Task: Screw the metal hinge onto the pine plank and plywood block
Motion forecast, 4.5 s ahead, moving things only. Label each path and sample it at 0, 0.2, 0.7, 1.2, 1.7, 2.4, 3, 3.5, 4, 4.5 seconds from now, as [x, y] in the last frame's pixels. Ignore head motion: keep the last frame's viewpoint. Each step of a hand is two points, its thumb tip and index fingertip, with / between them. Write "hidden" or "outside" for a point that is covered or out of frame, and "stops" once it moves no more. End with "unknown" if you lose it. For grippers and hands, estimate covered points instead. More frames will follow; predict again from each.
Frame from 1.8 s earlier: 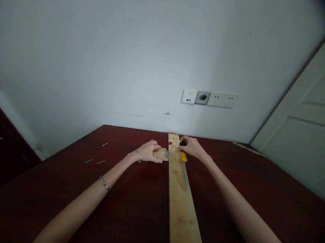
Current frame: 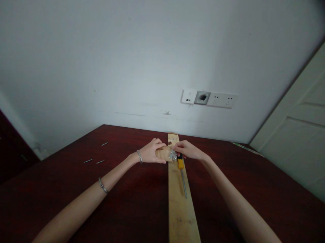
small plywood block: [165, 154] [164, 155] [165, 159] [160, 156] [150, 152] [117, 145] stops
metal hinge: [173, 155] [173, 155] [175, 152] [177, 150] [178, 149] [177, 151] [176, 149] [175, 151] stops
left hand: [165, 165]/[168, 147] [165, 165]/[168, 148] [165, 169]/[167, 152] [161, 165]/[161, 152] [149, 159]/[151, 148] [119, 150]/[118, 143] [125, 150]/[126, 140] [174, 167]/[175, 160] [176, 160]/[175, 159] [175, 159]/[175, 154]
right hand: [172, 149]/[178, 155] [171, 148]/[177, 154] [174, 144]/[176, 151] [177, 142]/[178, 148] [177, 142]/[179, 148] [175, 143]/[179, 150] [176, 142]/[179, 149] [174, 142]/[177, 149] stops

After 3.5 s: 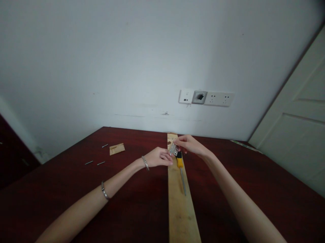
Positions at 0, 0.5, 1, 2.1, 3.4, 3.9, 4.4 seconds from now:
metal hinge: [173, 151] [173, 151] [173, 151] [172, 151] [159, 154] [145, 160] [142, 164]
left hand: [173, 166]/[174, 159] [175, 159]/[174, 158] [173, 158]/[174, 153] [172, 157]/[171, 152] [126, 136]/[127, 136] [93, 153]/[93, 155] [96, 151]/[94, 155]
right hand: [172, 142]/[176, 148] [172, 142]/[176, 149] [172, 142]/[175, 149] [171, 144]/[173, 150] [159, 145]/[162, 153] [146, 151]/[148, 157] [143, 153]/[145, 161]

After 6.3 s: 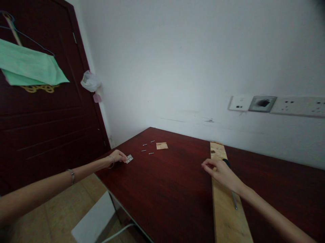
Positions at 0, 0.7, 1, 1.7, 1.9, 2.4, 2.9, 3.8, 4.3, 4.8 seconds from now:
yellow and black screwdriver: [229, 173] [229, 173] [229, 173] [227, 173] [230, 173] [288, 194] [318, 213] [227, 166] [191, 150] [179, 144]
long pine plank: [226, 200] [226, 200] [226, 200] [226, 200] [226, 200] [223, 190] [219, 181] [150, 126] [129, 138] [130, 141]
left hand: [127, 160]/[127, 161] [128, 158]/[126, 159] [129, 156]/[126, 157] [183, 150]/[187, 149] [196, 153]/[207, 152] [214, 168]/[237, 180] [206, 163]/[226, 173] [144, 132]/[148, 125] [133, 139]/[132, 135] [139, 137]/[137, 137]
right hand: [203, 165]/[202, 169] [207, 169]/[204, 173] [214, 167]/[215, 172] [224, 171]/[226, 161] [229, 173]/[228, 163] [280, 185]/[276, 183] [308, 204]/[307, 203] [226, 166]/[225, 161] [190, 153]/[188, 149] [178, 146]/[178, 144]

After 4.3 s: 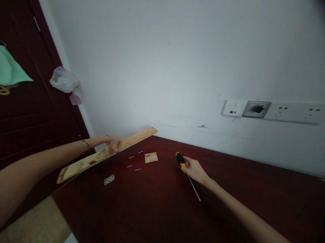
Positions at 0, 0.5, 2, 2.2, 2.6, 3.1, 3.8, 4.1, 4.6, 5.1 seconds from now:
yellow and black screwdriver: [184, 167] [171, 157] hidden [166, 151] stops
long pine plank: [112, 151] [113, 154] hidden [114, 159] stops
left hand: [117, 152]/[115, 147] [126, 148]/[122, 147] unknown
right hand: [184, 167]/[181, 161] [169, 157]/[170, 154] unknown

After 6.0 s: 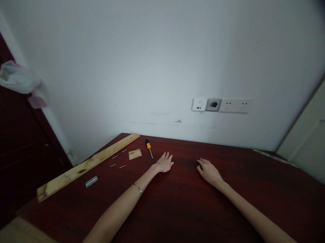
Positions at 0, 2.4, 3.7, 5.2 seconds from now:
long pine plank: [94, 161] [99, 157] [187, 170] [195, 191]
left hand: [173, 163]/[173, 155] [71, 181]/[72, 173] [157, 133]/[164, 131] [190, 146]/[193, 148]
right hand: [198, 165]/[197, 160] [120, 145]/[120, 142] [186, 186]/[194, 176] [187, 197]/[205, 191]

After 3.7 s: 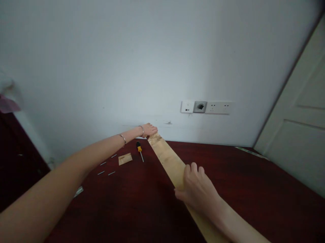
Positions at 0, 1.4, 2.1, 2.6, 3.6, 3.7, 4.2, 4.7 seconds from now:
long pine plank: [177, 172] [185, 191] [185, 191] [184, 173] stops
left hand: [148, 136]/[154, 135] [181, 148]/[183, 149] [178, 148]/[184, 149] [154, 136]/[161, 130] [118, 169]/[117, 158] [120, 170]/[119, 159] [122, 168]/[121, 161] [121, 161]/[122, 155]
right hand: [176, 188]/[183, 178] [177, 199]/[194, 191] [174, 198]/[192, 191] [184, 166]/[183, 158] [131, 165]/[126, 149] [130, 164]/[126, 149] [133, 164]/[129, 153] [135, 159]/[131, 149]

